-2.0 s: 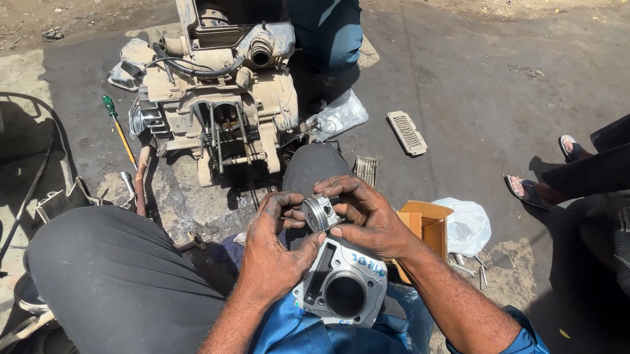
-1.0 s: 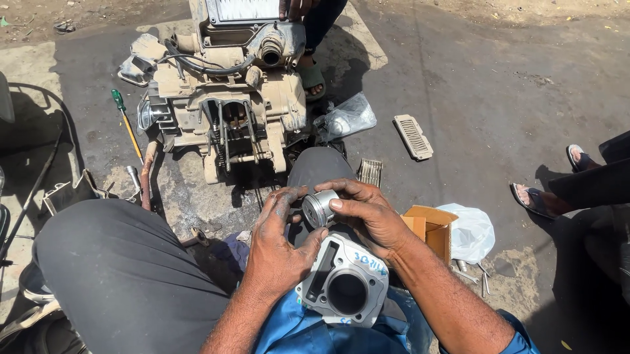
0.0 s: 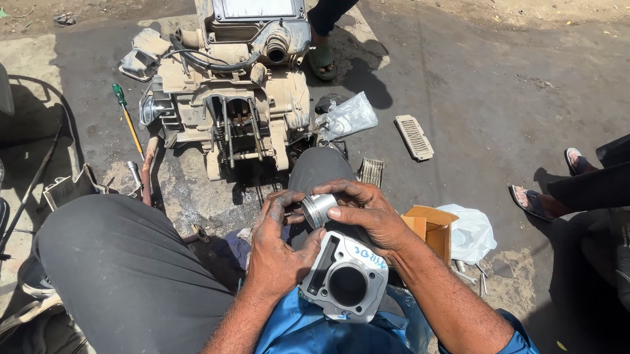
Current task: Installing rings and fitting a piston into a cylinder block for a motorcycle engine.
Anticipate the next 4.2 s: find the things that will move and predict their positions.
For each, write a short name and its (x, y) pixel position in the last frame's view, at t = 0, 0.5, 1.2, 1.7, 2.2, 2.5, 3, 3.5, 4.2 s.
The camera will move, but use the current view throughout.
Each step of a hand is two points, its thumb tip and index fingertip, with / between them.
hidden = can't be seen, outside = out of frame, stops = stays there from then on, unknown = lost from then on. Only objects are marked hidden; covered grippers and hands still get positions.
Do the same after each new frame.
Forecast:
right hand: (332, 214)/(319, 195) (335, 216)/(323, 194) (333, 228)/(318, 185) (331, 220)/(315, 189) (334, 219)/(315, 187) (336, 191)/(321, 205) (336, 189)/(323, 204) (339, 230)/(328, 192) (342, 197)/(323, 185)

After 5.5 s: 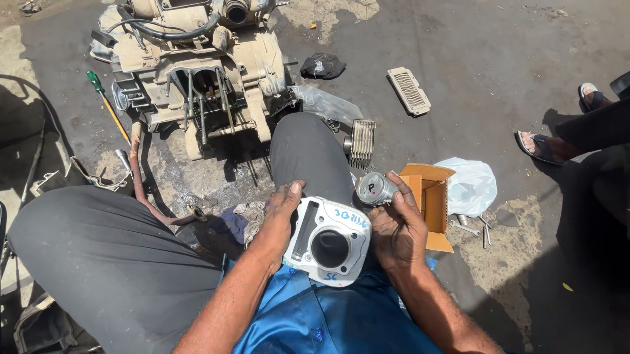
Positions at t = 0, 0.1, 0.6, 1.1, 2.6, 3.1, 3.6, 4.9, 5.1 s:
silver piston with rings: (375, 189) (371, 186) (369, 159) (348, 116) (236, 230) (232, 227) (230, 186) (244, 167) (234, 171)
finned aluminium cylinder block: (328, 241) (336, 242) (349, 234) (319, 221) (197, 336) (206, 343) stops
grey plastic oil bottle: hidden hidden hidden hidden hidden hidden hidden (385, 88) (332, 73)
left hand: (295, 184)/(302, 185) (302, 187)/(307, 192) (337, 221)/(327, 181) (271, 210)/(305, 194) (146, 324)/(150, 308) (218, 286)/(179, 238) (239, 218)/(211, 166) (250, 192)/(230, 152) (241, 193)/(219, 155)
right hand: (400, 192)/(389, 173) (397, 191)/(386, 173) (391, 162)/(377, 149) (374, 121)/(364, 99) (256, 207)/(232, 198) (248, 224)/(233, 204) (244, 186)/(236, 161) (408, 127)/(370, 89) (324, 125)/(262, 115)

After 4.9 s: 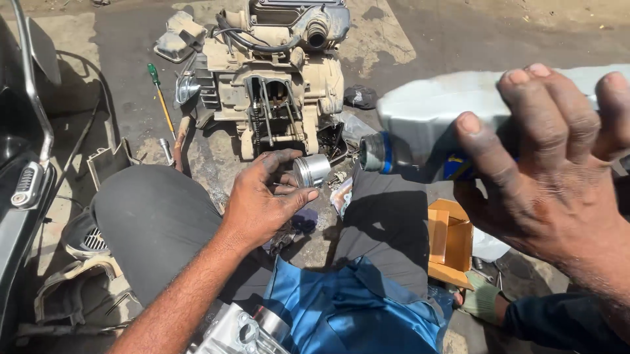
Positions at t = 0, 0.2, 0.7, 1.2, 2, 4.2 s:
silver piston with rings: (312, 171) (302, 173) (296, 176) (299, 176) (299, 173) (304, 175)
grey plastic oil bottle: (497, 123) (443, 101) (405, 85) (395, 81) (390, 85) hidden
left hand: (314, 196)/(300, 155) (306, 196)/(289, 155) (302, 200)/(287, 160) (304, 201)/(290, 163) (301, 199)/(289, 162) (303, 197)/(292, 159)
right hand: (497, 161)/(503, 121) (408, 146)/(371, 125) (380, 154)/(333, 133) (382, 149)/(323, 146) (372, 147)/(317, 140) (554, 320)/(551, 245)

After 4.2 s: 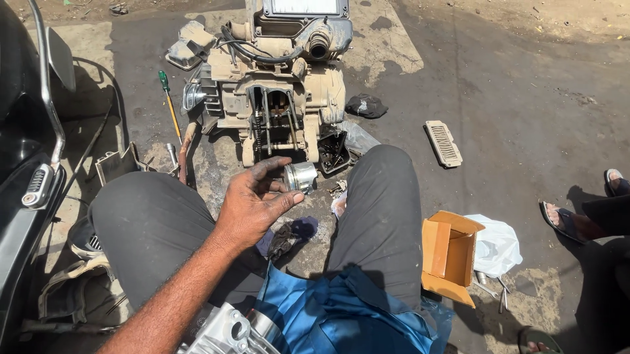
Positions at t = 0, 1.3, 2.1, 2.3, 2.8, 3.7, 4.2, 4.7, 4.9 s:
silver piston with rings: (300, 177) (281, 271) (244, 331) (244, 337) (239, 325) (211, 283) (215, 285) (220, 287) (223, 287)
finned aluminium cylinder block: (234, 332) outside outside outside outside (184, 334) stops
left hand: (299, 198)/(289, 162) outside/(156, 333) outside/(142, 344) outside/(143, 344) outside/(124, 341) outside/(107, 308) outside/(112, 306) outside/(117, 305) outside/(115, 305)
right hand: (544, 323)/(544, 248) (295, 270)/(279, 249) (262, 337)/(237, 311) (263, 345)/(236, 318) (252, 338)/(216, 316) (220, 301)/(201, 280) (220, 303)/(205, 283) (225, 302)/(208, 280) (230, 305)/(211, 284)

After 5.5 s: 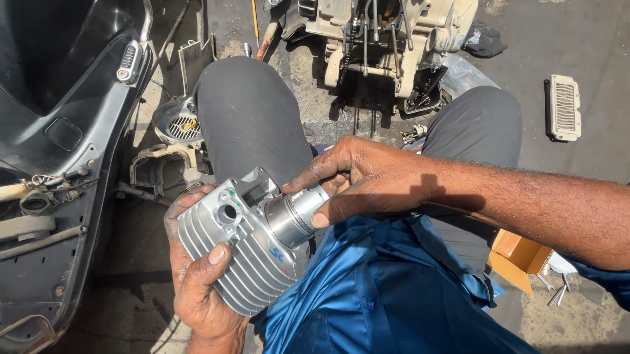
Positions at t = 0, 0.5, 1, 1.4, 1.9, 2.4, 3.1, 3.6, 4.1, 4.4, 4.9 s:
silver piston with rings: (308, 206) (308, 205) (313, 207) (316, 211) (312, 205) (474, 219) (462, 216) (461, 215) (453, 216) (476, 203) (489, 236)
finned aluminium cylinder block: (241, 241) (240, 238) (243, 238) (248, 240) (248, 235) (436, 213) (510, 213) (540, 218) (529, 217) (508, 198) (490, 207)
left hand: (222, 241)/(200, 194) (221, 238)/(198, 187) (228, 237)/(202, 188) (236, 243)/(206, 190) (241, 243)/(207, 188) (405, 184)/(426, 123) (495, 234)/(465, 147) (485, 254)/(466, 197) (476, 248)/(467, 202) (474, 215)/(443, 160) (492, 252)/(449, 147)
right hand: (317, 224)/(289, 195) (317, 227)/(289, 193) (316, 229)/(295, 193) (323, 234)/(297, 201) (324, 232)/(297, 192) (534, 182)/(452, 149) (607, 220)/(512, 148) (606, 261)/(557, 139) (577, 255)/(545, 139) (592, 217)/(520, 139) (535, 257)/(533, 165)

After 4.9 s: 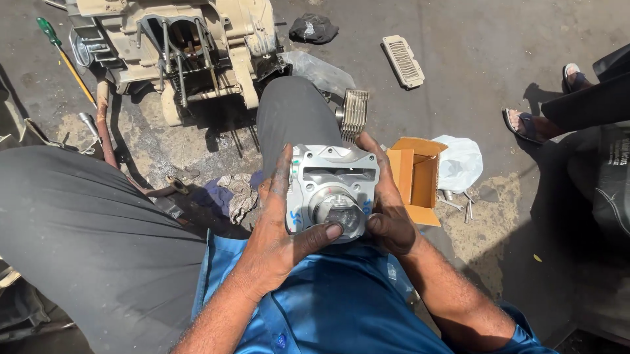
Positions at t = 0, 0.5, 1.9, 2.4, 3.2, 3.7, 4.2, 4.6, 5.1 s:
silver piston with rings: (341, 218) (345, 228) hidden hidden (31, 227) (132, 208) (249, 238) (238, 237) (243, 240)
finned aluminium cylinder block: (332, 192) (330, 198) hidden hidden (105, 189) (151, 186) (237, 216) (223, 210) (227, 215)
left hand: (339, 234)/(284, 151) (346, 252)/(292, 157) unknown
right hand: (368, 225)/(364, 138) (366, 235)/(358, 147) (486, 188)/(489, 185) (438, 143)/(444, 135) (334, 95)/(322, 57) (289, 142)/(290, 107) (271, 214)/(268, 172) (251, 243)/(253, 156) (251, 245)/(252, 159)

